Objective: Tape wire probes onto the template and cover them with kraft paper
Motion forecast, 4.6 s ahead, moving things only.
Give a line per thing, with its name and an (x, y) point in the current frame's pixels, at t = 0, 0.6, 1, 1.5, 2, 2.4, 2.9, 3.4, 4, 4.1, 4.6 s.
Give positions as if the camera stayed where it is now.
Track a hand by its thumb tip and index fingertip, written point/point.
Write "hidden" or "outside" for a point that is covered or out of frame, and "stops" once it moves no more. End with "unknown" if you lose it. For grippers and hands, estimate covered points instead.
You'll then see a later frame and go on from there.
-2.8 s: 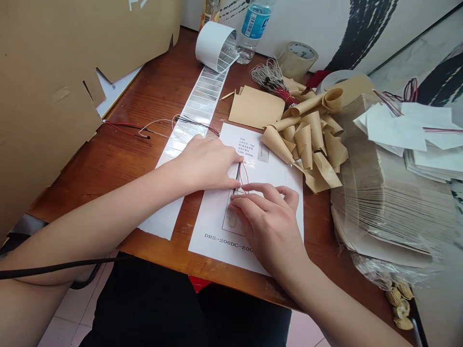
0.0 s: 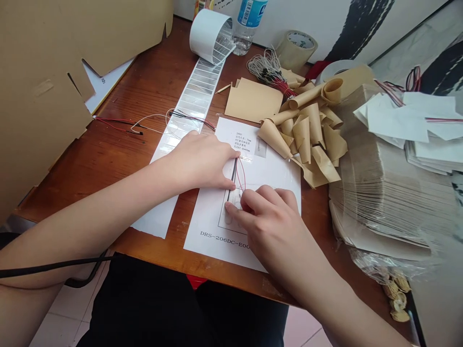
left hand: (234, 183)/(237, 157) (236, 185)/(238, 155) (236, 184)/(237, 154) (238, 182)/(237, 154) (234, 169)/(238, 155) (227, 154)/(236, 153) (238, 161)/(235, 154) (238, 170)/(236, 154) (236, 180)/(235, 157) stops
right hand: (249, 212)/(232, 214) (255, 199)/(252, 201) (254, 199)/(256, 208) (263, 198)/(256, 200) (264, 199)/(244, 199) (253, 196)/(239, 200) (244, 200)/(231, 204) (241, 200)/(229, 206) (241, 201)/(230, 209) stops

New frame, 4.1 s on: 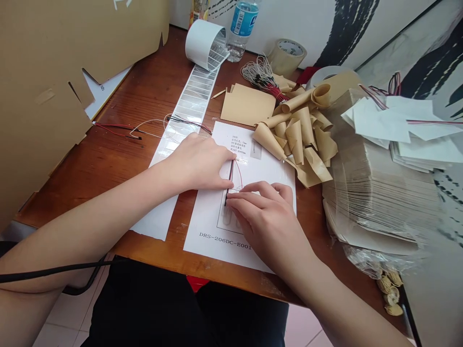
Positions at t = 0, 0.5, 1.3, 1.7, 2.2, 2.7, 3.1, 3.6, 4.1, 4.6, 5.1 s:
left hand: (233, 183)/(232, 160) (233, 185)/(233, 159) (233, 188)/(230, 162) (232, 187)/(231, 162) (233, 189)/(230, 162) (233, 188)/(232, 161) (234, 188)/(231, 161) (233, 189)/(231, 161) (234, 189)/(230, 161) (233, 189)/(231, 160) (232, 186)/(231, 171)
right hand: (238, 202)/(228, 210) (237, 203)/(229, 212) (238, 209)/(235, 213) (236, 212)/(230, 218) (238, 212)/(236, 222) (236, 216)/(236, 225) (234, 219)/(228, 230) (236, 225)/(227, 233) (234, 228)/(226, 238) (230, 229)/(224, 237) (230, 229)/(223, 236)

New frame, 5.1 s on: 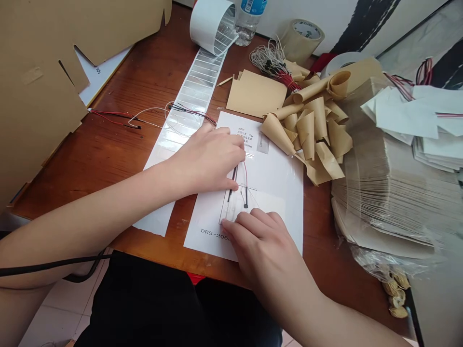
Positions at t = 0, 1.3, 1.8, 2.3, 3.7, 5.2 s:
left hand: (236, 181)/(235, 165) (241, 189)/(237, 162) (235, 193)/(238, 164) (233, 197)/(239, 167) (233, 210)/(241, 167) (232, 215)/(241, 170)
right hand: (233, 226)/(225, 233) (234, 226)/(224, 231) (233, 225)/(224, 231) (233, 225)/(223, 230) (247, 220)/(243, 230) (244, 211)/(242, 223)

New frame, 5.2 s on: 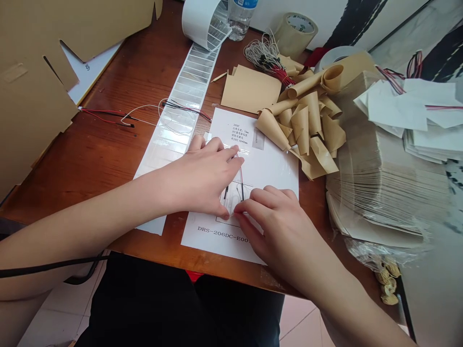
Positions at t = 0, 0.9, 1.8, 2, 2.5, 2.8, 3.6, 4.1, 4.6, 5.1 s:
left hand: (229, 212)/(236, 167) (233, 208)/(236, 166) (231, 211)/(242, 159) (231, 214)/(241, 160) (231, 217)/(238, 162) (234, 207)/(239, 160) (231, 208)/(239, 162) (231, 211)/(242, 159) (235, 207)/(241, 161) (234, 176)/(240, 173)
right hand: (240, 208)/(238, 220) (241, 210)/(241, 223) (240, 207)/(236, 218) (241, 202)/(239, 212) (245, 201)/(240, 209) (245, 202)/(239, 208) (245, 195)/(236, 195) (260, 184)/(251, 188) (262, 178)/(253, 184) (256, 180)/(250, 182)

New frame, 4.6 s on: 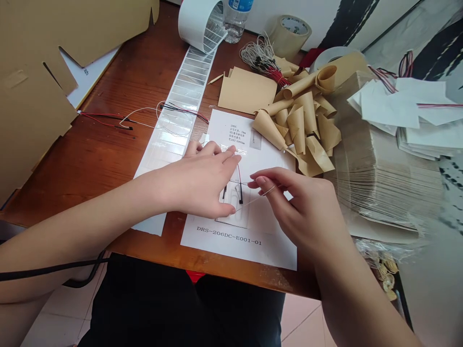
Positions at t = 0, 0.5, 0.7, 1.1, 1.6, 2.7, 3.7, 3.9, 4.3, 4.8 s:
left hand: (233, 207)/(239, 161) (231, 176)/(238, 173) (231, 172)/(236, 175) (225, 169)/(235, 176) (238, 168)/(235, 173) (227, 163)/(226, 174) (226, 161)/(229, 162) (227, 163)/(228, 164) (225, 164)/(228, 173) (225, 164)/(227, 172)
right hand: (259, 178)/(251, 184) (252, 180)/(247, 182) (252, 181)/(246, 180) (254, 181)/(246, 183) (253, 183)/(248, 183) (238, 197)/(246, 210) (245, 189)/(248, 192) (237, 193)/(245, 194) (251, 190)/(247, 194) (250, 205)/(258, 218)

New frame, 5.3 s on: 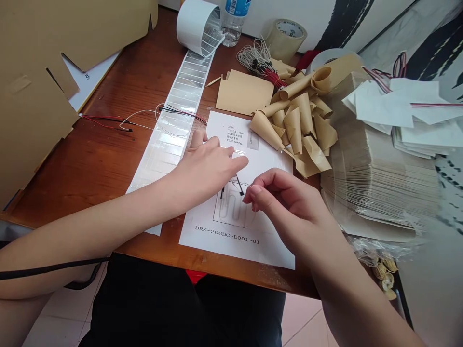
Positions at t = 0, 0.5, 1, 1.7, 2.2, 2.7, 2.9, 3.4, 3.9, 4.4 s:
left hand: (230, 165)/(227, 173) (230, 166)/(226, 170) (222, 162)/(230, 164) (225, 162)/(223, 165) (227, 156)/(227, 164) stops
right hand: (250, 183)/(251, 199) (241, 191)/(246, 198) (264, 175)/(258, 180) (237, 195)/(234, 205) (235, 198)/(234, 210) (238, 198)/(239, 212) (243, 197)/(244, 212) (244, 196)/(245, 212) (251, 185)/(248, 184) (248, 190)/(247, 186)

